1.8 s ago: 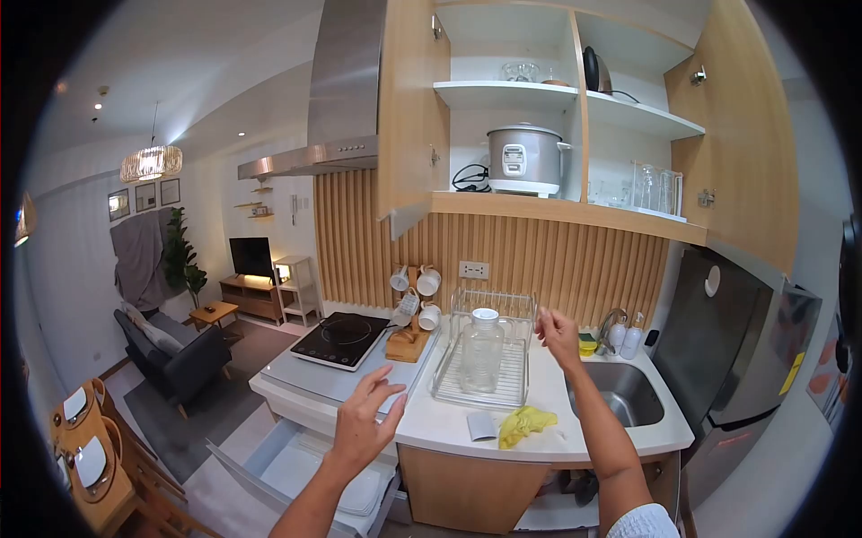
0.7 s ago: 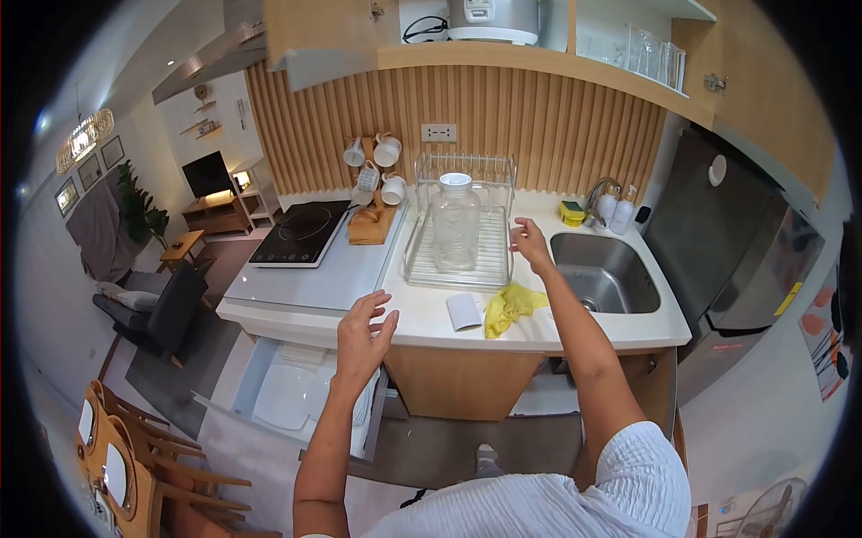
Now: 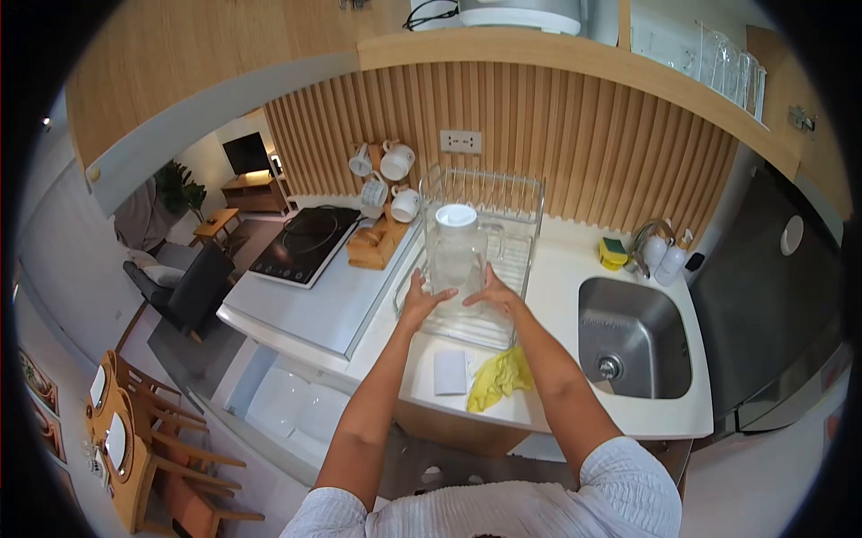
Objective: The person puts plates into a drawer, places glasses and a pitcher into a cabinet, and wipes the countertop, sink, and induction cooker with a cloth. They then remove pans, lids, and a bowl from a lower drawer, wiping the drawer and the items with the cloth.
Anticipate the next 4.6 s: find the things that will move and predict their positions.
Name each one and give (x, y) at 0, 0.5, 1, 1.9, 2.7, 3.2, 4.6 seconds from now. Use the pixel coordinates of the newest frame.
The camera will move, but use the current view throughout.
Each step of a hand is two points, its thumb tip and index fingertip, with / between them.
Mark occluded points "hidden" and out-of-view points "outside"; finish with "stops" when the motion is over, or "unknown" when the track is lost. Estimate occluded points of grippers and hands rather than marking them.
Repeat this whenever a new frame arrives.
clear pitcher with white lid: (457, 256) (463, 226) outside hidden hidden hidden hidden
left hand: (456, 288)/(417, 265) (462, 264)/(426, 234) (315, 36)/(275, 27) (425, 50)/(403, 13) (431, 64)/(413, 26) stops
right hand: (464, 301)/(478, 251) (465, 291)/(484, 235) outside unknown

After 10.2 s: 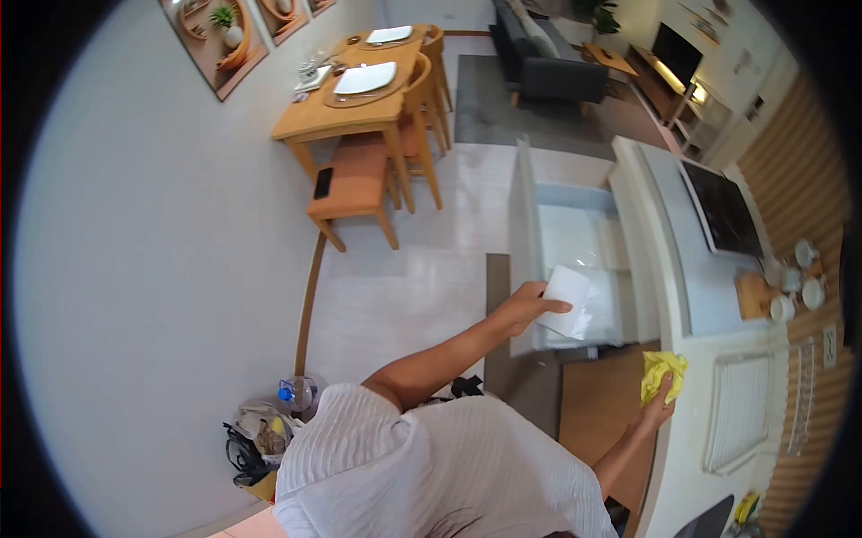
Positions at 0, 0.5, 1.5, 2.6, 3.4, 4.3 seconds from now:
yellow cloth: (661, 375) (473, 207) (358, 162) (412, 367) (377, 534) (667, 490)
small white notepad: (571, 301) (383, 204) (345, 177) hidden hidden hidden
left hand: (568, 305)/(570, 292) (374, 197)/(381, 195) (343, 171)/(339, 172) (413, 369)/(414, 377) outside (687, 440)/(694, 443)
right hand: (670, 372)/(667, 367) (471, 187)/(466, 191) (355, 147)/(358, 152) (362, 423)/(370, 426) (319, 537)/(331, 535) (672, 496)/(685, 498)

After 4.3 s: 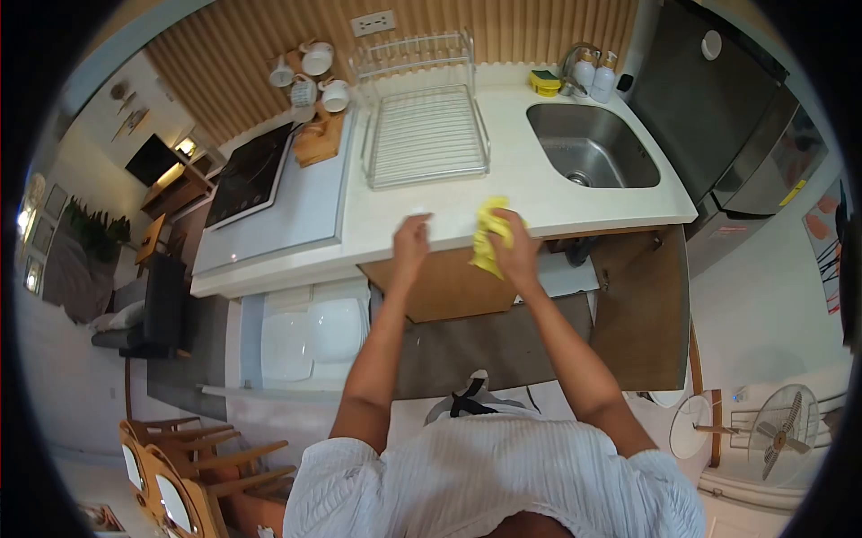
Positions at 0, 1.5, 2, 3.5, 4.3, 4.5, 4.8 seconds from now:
yellow cloth: (492, 235) (592, 84) (599, 85) (599, 92) hidden hidden hidden
beige quilted pot holder: hidden (595, 160) (600, 192) (598, 81) (764, 73) (772, 71) (769, 67)
left hand: (433, 228)/(437, 216) (559, 149)/(563, 145) (586, 201)/(581, 193) (576, 97)/(572, 96) (750, 58)/(764, 60) unknown
right hand: (491, 237)/(494, 217) (581, 82)/(577, 75) (581, 81)/(578, 75) (583, 84)/(583, 80) (610, 128)/(611, 125) (604, 147)/(602, 144) (599, 155)/(600, 149)

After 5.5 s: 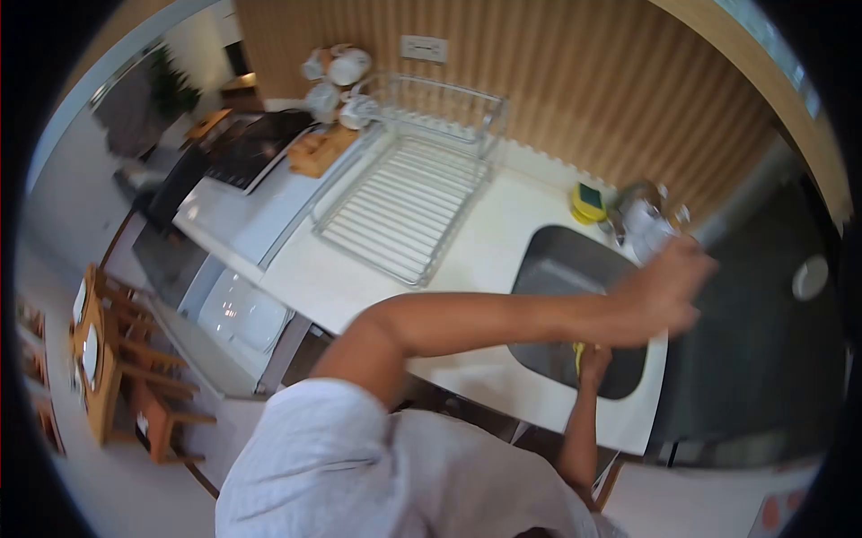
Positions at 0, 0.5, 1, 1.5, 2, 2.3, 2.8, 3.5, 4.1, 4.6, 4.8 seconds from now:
yellow cloth: (580, 355) (509, 250) (419, 311) (484, 276) (477, 212) (335, 251) (392, 189) (374, 162) (431, 186) (361, 214) (308, 238)
metal wire dish rack: (411, 186) (411, 186) (408, 184) (391, 184) (331, 207) (254, 214) (207, 213) (210, 209) (207, 211) (204, 213) (188, 226)
left hand: (686, 311)/(704, 260) (339, 256)/(336, 245) (367, 241)/(372, 241) (337, 245)/(341, 221) (249, 297)/(259, 260) (206, 322)/(206, 286) (178, 350)/(174, 318) (181, 351)/(175, 323) unknown
right hand: (591, 325)/(598, 323) (496, 255)/(506, 236) (417, 323)/(417, 310) (464, 281)/(465, 263) (462, 204)/(462, 190) (336, 254)/(329, 242) (384, 194)/(379, 186) (362, 172)/(354, 164) (411, 198)/(409, 192) (349, 231)/(337, 218) (303, 255)/(290, 243)

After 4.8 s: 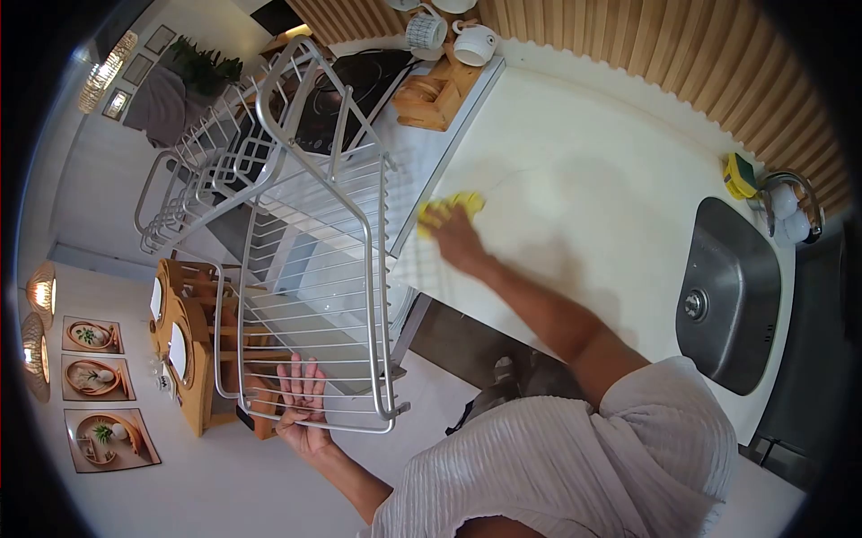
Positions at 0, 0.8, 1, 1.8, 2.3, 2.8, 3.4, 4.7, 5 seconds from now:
yellow cloth: (448, 211) (519, 98) (528, 79) (537, 67) (559, 81) (562, 80) (562, 84) (570, 90) (564, 77)
metal wire dish rack: (290, 249) (308, 226) (309, 220) (319, 214) (317, 219) (334, 215) (341, 213) (351, 196) (347, 196)
left hand: (298, 410)/(283, 359) (319, 395)/(300, 348) (319, 393)/(297, 347) (320, 368)/(301, 336) (320, 376)/(301, 342) (331, 373)/(312, 338) (335, 373)/(315, 333) (334, 369)/(315, 338) (324, 366)/(308, 323)
right hand: (445, 234)/(424, 220) (503, 99)/(503, 87) (507, 74)/(509, 69) (522, 69)/(518, 59) (516, 57)/(531, 63) (519, 56)/(530, 65) (527, 57)/(531, 65) (539, 63)/(542, 73) (630, 125)/(630, 125)

